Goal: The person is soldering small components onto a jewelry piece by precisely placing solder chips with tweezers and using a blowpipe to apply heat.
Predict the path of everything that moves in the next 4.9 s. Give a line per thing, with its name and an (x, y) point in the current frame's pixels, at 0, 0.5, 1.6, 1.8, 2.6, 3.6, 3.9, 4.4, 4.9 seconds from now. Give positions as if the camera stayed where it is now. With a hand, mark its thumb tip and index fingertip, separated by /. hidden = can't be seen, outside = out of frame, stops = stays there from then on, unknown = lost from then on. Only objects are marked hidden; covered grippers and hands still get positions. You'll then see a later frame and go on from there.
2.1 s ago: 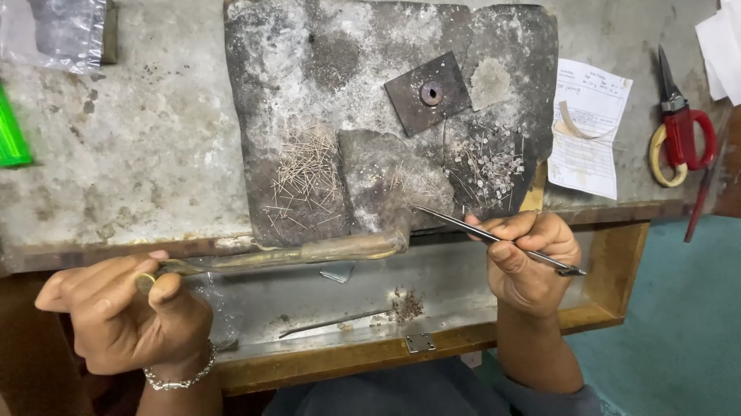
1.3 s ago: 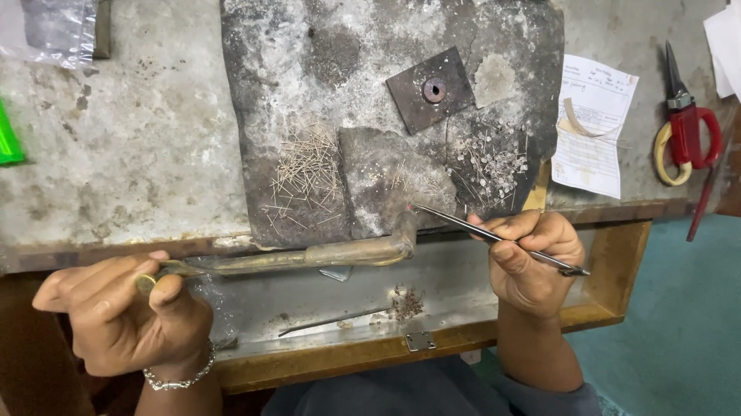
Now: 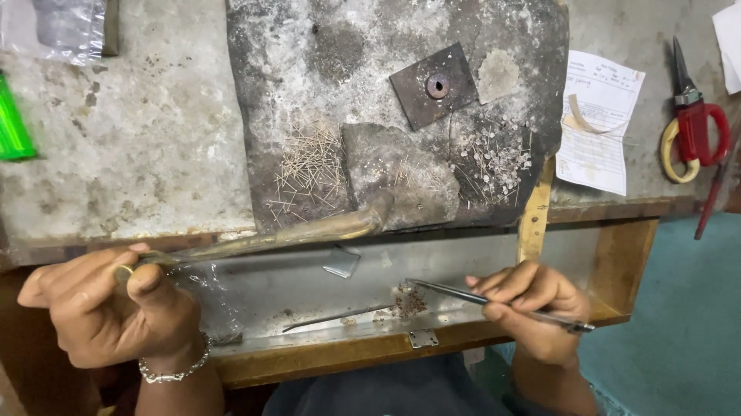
brass blowpipe torch: (262, 242) (258, 243) (250, 243) (250, 243) (259, 246) (293, 244) (292, 245) (297, 249) (298, 249)
steel tweezers: (500, 305) (517, 321) (508, 256) (503, 255) (511, 235) (504, 239) stops
left hand: (146, 268)/(127, 268) (129, 267)/(120, 271) (111, 268)/(106, 277) (104, 266)/(107, 277) (134, 268)/(121, 274) (182, 263)/(167, 256) (182, 269)/(164, 259) (188, 265)/(170, 256) (183, 264)/(170, 256)
right hand: (490, 315)/(517, 311) (496, 332)/(531, 328) (493, 266)/(531, 266) (493, 255)/(525, 260) (499, 240)/(534, 236) (506, 245)/(530, 249) (506, 250)/(530, 255) stops

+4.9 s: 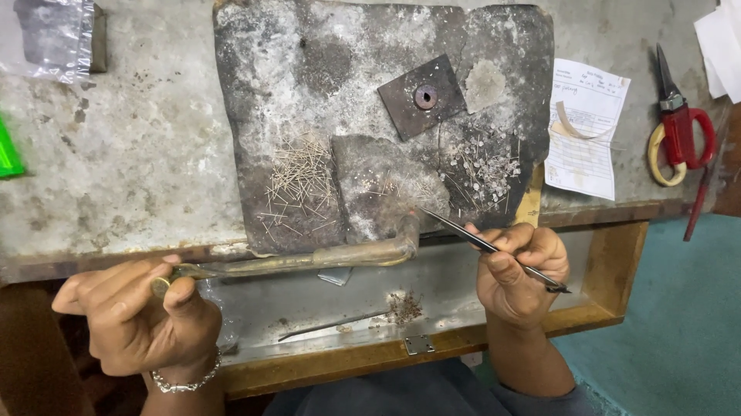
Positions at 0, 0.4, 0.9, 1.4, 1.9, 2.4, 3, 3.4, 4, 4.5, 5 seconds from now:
brass blowpipe torch: (292, 262) (289, 263) (289, 262) (290, 261) (292, 261) (290, 263) (276, 260) (267, 258) (262, 251) stops
steel tweezers: (496, 251) (494, 252) (494, 253) (495, 252) (496, 250) (496, 252) (495, 253) (498, 259) (497, 344) (540, 258) (549, 254)
left hand: (177, 281)/(164, 272) (175, 285)/(159, 272) (181, 280)/(163, 274) (184, 278)/(168, 269) (184, 277)/(174, 272) (180, 280)/(168, 274) (165, 286)/(147, 279) (155, 288)/(138, 283) (145, 287)/(132, 282) (138, 291)/(124, 289) (139, 287)/(129, 281)
right hand: (499, 261)/(522, 262) (495, 263)/(521, 262) (496, 264)/(520, 263) (498, 263)/(520, 261) (498, 262)/(522, 260) (496, 262)/(520, 261) (498, 265)/(520, 262) (507, 270)/(530, 267) (468, 349)/(499, 347) (547, 265)/(571, 279) (550, 248)/(570, 263)

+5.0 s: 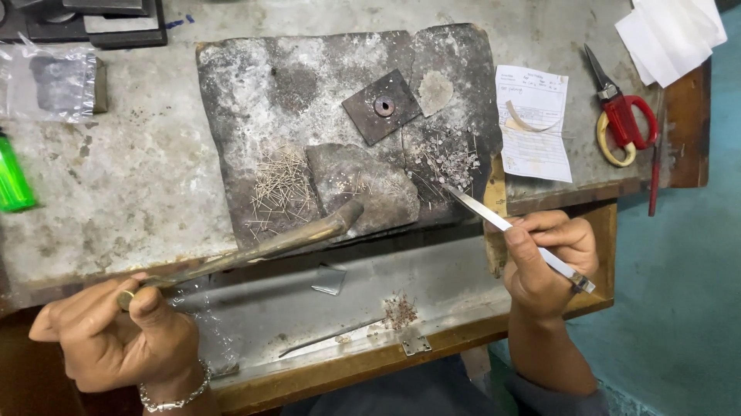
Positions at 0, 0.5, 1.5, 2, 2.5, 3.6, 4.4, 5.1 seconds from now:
brass blowpipe torch: (245, 255) (245, 258) (245, 259) (245, 257) (244, 258) (256, 256) (262, 262) (261, 266)
steel tweezers: (515, 235) (518, 233) (522, 224) (529, 234) (517, 228) (458, 244) (460, 253) (459, 254)
left hand: (138, 289)/(129, 290) (137, 291)/(127, 292) (131, 285)/(124, 295) (131, 285)/(124, 292) (119, 281)/(122, 295) (130, 268)/(148, 286) (151, 277)/(154, 284) (139, 280)/(146, 285)
right hand: (514, 228)/(535, 240) (516, 224)/(536, 237) (504, 216)/(538, 229) (506, 231)/(541, 239) (501, 225)/(537, 236) (453, 254)/(483, 245) (446, 262)/(478, 257) (446, 264)/(478, 259)

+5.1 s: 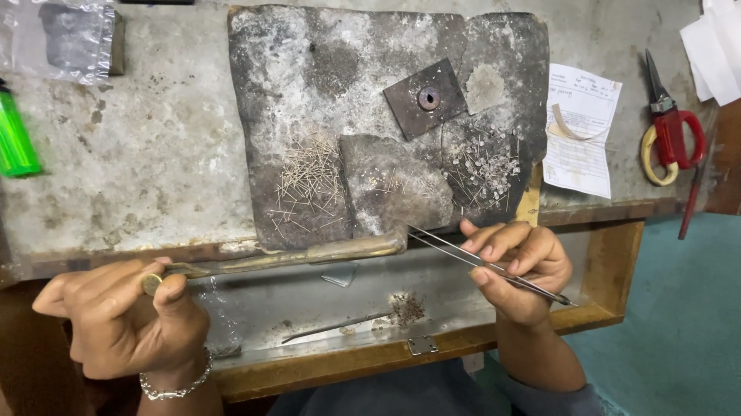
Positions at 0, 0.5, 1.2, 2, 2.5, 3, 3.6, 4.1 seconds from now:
brass blowpipe torch: (281, 259) (281, 259) (265, 258) (260, 256) (260, 256) (263, 258) (289, 256) (291, 256)
steel tweezers: (491, 266) (490, 265) (500, 266) (544, 249) (546, 250) (536, 265) (488, 272) (491, 274)
left hand: (155, 267)/(160, 269) (143, 259)/(167, 270) (149, 281)/(140, 278) (140, 277)/(132, 285) (138, 274)/(132, 283) (152, 280)/(139, 280) (164, 260)/(170, 267) (174, 266)/(170, 268)
right hand: (475, 274)/(512, 273) (476, 273)/(511, 272) (493, 272)/(526, 270) (531, 248)/(567, 259) (534, 244)/(569, 257) (523, 258)/(546, 292) (478, 277)/(509, 286) (480, 282)/(513, 281)

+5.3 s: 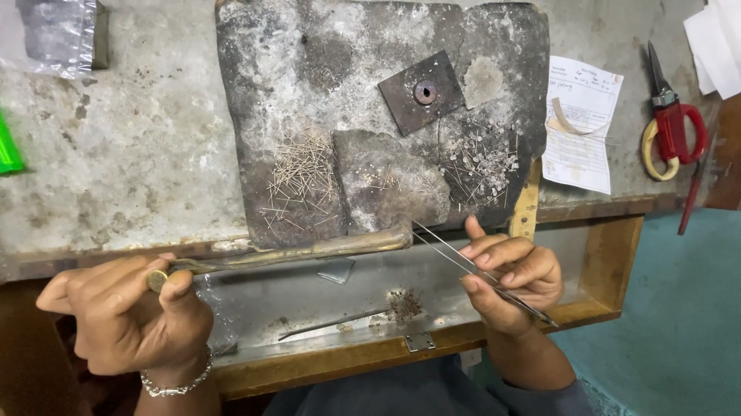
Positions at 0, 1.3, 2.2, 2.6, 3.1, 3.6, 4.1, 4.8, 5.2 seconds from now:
brass blowpipe torch: (286, 254) (281, 257) (292, 248) (272, 248) (270, 253) (254, 254) (284, 258) (244, 248) (242, 244)
steel tweezers: (485, 275) (510, 263) (496, 265) (496, 265) (491, 266) (486, 267) (488, 264) (538, 245) (534, 245)
left hand: (164, 263)/(166, 265) (152, 258)/(157, 270) (174, 256)/(174, 262) (161, 268)/(145, 265) (160, 273)/(142, 272) (131, 279)/(127, 274) (163, 265)/(165, 269) (117, 269)/(128, 273) (128, 286)/(103, 274)
right hand: (471, 282)/(506, 282) (505, 271)/(537, 271) (487, 272)/(523, 270) (490, 274)/(526, 272) (482, 275)/(520, 275) (479, 278)/(518, 275) (480, 276)/(519, 268) (522, 246)/(561, 253) (518, 244)/(555, 255)

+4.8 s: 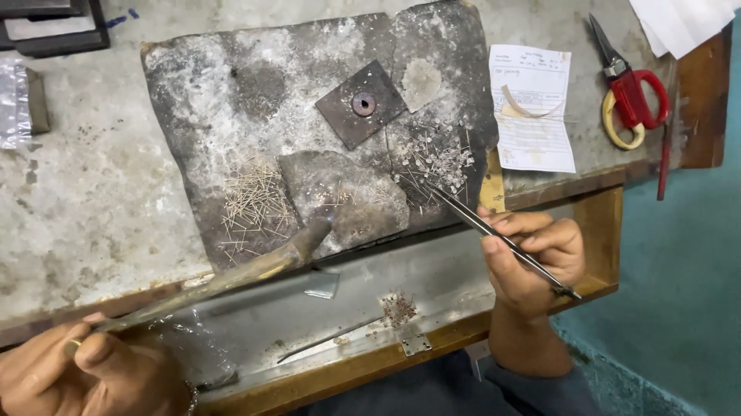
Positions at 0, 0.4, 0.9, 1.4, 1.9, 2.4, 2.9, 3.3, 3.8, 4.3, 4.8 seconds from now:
brass blowpipe torch: (211, 287) (203, 286) (247, 294) (263, 286) (249, 288) (259, 284) (209, 284) (191, 289) (201, 288) (204, 284) (209, 290)
steel tweezers: (502, 240) (499, 240) (463, 264) (464, 270) (463, 266) (466, 267) (457, 262) (434, 263) (472, 283) (463, 284) (456, 289)
left hand: (75, 333)/(95, 331) (80, 350)/(64, 338) (120, 329)/(122, 328) (143, 316)/(137, 316) (131, 318)/(126, 319) (148, 314)/(137, 311) (77, 328)/(80, 335) (46, 341)/(57, 351) (67, 333)/(73, 341) (67, 329)/(74, 336) (87, 334)/(84, 335)
right hand: (488, 243)/(525, 246) (484, 242)/(521, 248) (457, 275)/(488, 275) (455, 279)/(487, 278) (457, 274)/(490, 274) (457, 275)/(490, 273) (444, 270)/(483, 269) (415, 268)/(454, 275) (454, 286)/(490, 293) (443, 287)/(478, 301) (438, 289)/(469, 305)

